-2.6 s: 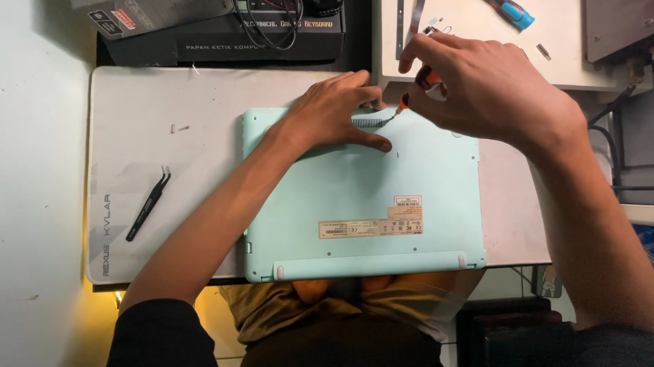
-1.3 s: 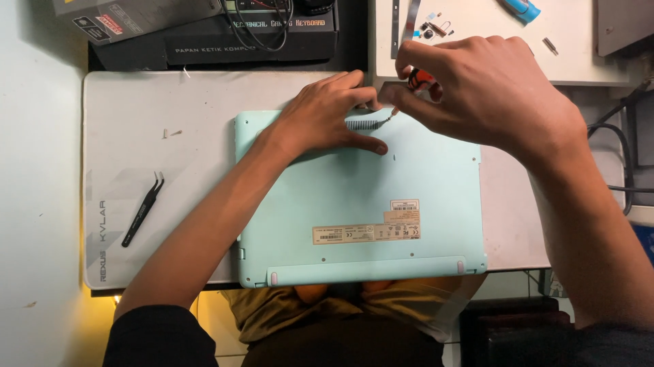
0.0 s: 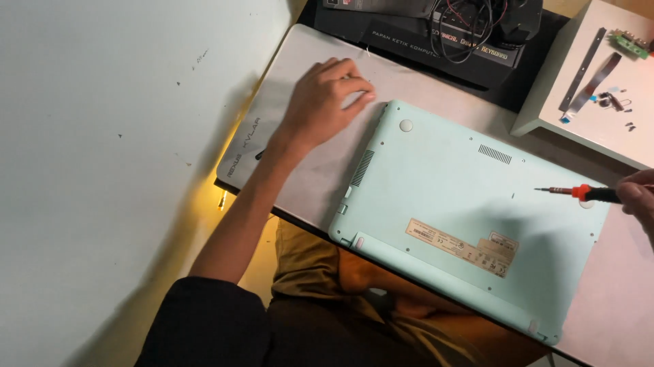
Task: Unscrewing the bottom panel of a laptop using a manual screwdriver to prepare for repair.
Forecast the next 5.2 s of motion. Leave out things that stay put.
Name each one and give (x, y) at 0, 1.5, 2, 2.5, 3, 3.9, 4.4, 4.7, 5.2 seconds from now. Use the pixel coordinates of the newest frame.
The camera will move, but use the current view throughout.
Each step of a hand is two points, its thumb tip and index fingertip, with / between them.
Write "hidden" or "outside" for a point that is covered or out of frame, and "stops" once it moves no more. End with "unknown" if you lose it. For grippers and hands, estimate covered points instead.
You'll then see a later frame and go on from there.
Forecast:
orange and black screwdriver: (591, 193) outside (641, 210) (600, 200) (633, 194) stops
left hand: (367, 94)/(367, 93) (573, 223)/(577, 190) (570, 224)/(575, 188) (561, 222)/(561, 190) (563, 225)/(566, 187) (559, 226)/(546, 192) stops
right hand: (626, 177)/(621, 188) outside (643, 195)/outside (617, 196)/outside (610, 187)/(645, 185) (623, 178)/outside (623, 203)/(649, 179) (636, 196)/(652, 178) (644, 186)/(652, 179)

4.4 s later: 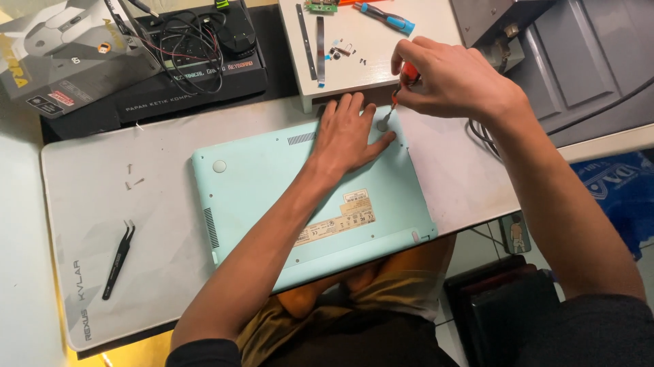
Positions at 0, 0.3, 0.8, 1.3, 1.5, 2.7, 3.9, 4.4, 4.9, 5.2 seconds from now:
left hand: (394, 133)/(369, 110) (395, 134)/(370, 111) (395, 136)/(369, 112) (349, 117)/(361, 110) (341, 119)/(360, 111) (357, 120)/(359, 111) stops
right hand: (405, 95)/(405, 68) (406, 86)/(405, 66) (404, 76)/(406, 66) (399, 74)/(417, 58) (406, 73)/(413, 63) (409, 77)/(411, 62) (405, 73)/(409, 64) (389, 77)/(413, 67) (407, 92)/(411, 62) (415, 86)/(411, 60)

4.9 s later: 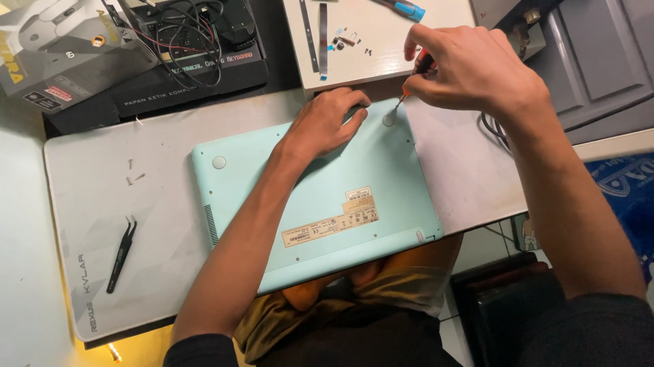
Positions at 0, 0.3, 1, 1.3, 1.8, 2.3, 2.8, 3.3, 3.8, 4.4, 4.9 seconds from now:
right hand: (416, 84)/(420, 52) (424, 78)/(421, 50) (395, 77)/(427, 56) (407, 53)/(431, 49) (412, 71)/(429, 53) (416, 68)/(431, 56) (408, 91)/(409, 80) (413, 76)/(425, 58) (420, 80)/(418, 57) (417, 89)/(416, 55) (417, 66)/(434, 45)

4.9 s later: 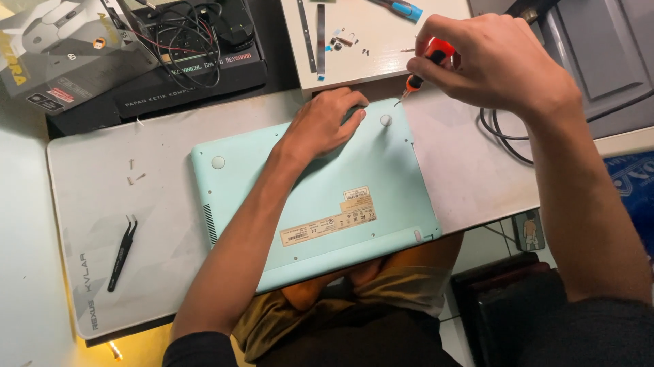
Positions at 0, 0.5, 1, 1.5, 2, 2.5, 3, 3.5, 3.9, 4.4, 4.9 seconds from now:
orange and black screwdriver: (424, 69) (389, 80) (320, 148) (441, 121) (468, 131) (467, 134) (434, 134) (421, 136) (423, 131) (422, 127) (431, 126)
small metal screw: (396, 104) (340, 118) (243, 149) (143, 181) stops
left hand: (360, 113)/(362, 106) (332, 128)/(331, 120) (125, 186)/(123, 176) (259, 167)/(259, 153) (422, 187)/(413, 124) (420, 178)/(423, 120) (420, 167)/(414, 138) (418, 167)/(414, 141) (417, 168)/(408, 140) (412, 168)/(416, 139) (418, 171)/(411, 133)
right hand: (417, 65)/(434, 45) (395, 63)/(392, 56) (326, 149)/(321, 133) (453, 114)/(456, 100) (478, 120)/(477, 118) (465, 128)/(472, 123) (420, 136)/(448, 137) (428, 126)/(463, 142) (418, 133)/(447, 123) (402, 108)/(437, 113) (432, 135)/(430, 108)

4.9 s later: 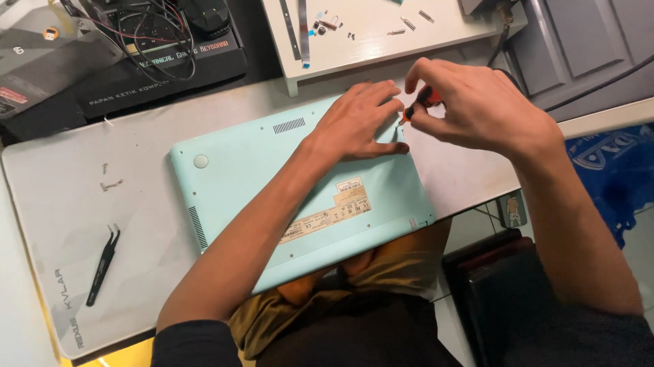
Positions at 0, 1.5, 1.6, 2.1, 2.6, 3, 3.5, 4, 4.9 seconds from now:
left hand: (407, 151)/(398, 112) (400, 152)/(403, 114) (395, 150)/(405, 112) (401, 154)/(400, 118) (405, 154)/(407, 108) (401, 154)/(399, 113) (404, 154)/(404, 114) (393, 132)/(399, 121) (390, 130)/(398, 119)
right hand: (422, 113)/(419, 84) (416, 114)/(418, 88) (414, 113)/(432, 88) (418, 124)/(416, 88) (414, 106)/(418, 89) (410, 116)/(422, 87) (416, 116)/(420, 83) (413, 105)/(422, 90) (417, 115)/(424, 83)

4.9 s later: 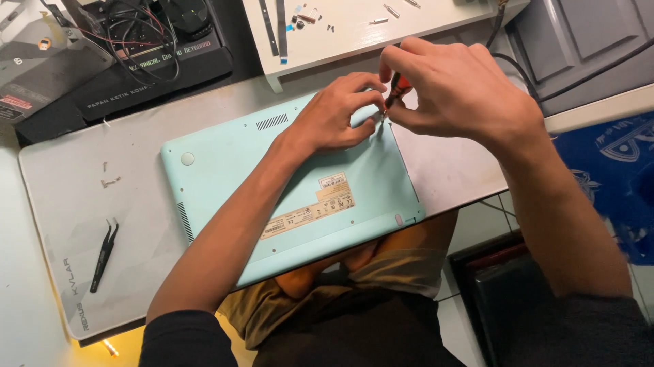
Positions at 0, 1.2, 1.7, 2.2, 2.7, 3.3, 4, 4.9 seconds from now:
orange and black screwdriver: (396, 90) (401, 92) (400, 92) (400, 89) (398, 89) (396, 89) (401, 91) (367, 106)
small metal screw: hidden hidden hidden (383, 123) (383, 123) (383, 123) (383, 123) (210, 139)
left hand: (371, 122)/(378, 110) (372, 128)/(379, 113) (373, 132)/(381, 114) (381, 129)/(380, 84) (377, 137)/(381, 85) (378, 137)/(380, 86) (379, 137)/(379, 88) (221, 140)/(218, 140)
right hand: (392, 105)/(395, 71) (387, 93)/(408, 80) (379, 84)/(408, 79) (387, 94)/(411, 69) (395, 93)/(404, 69) (385, 101)/(407, 70) (376, 98)/(406, 73) (371, 106)/(366, 85)

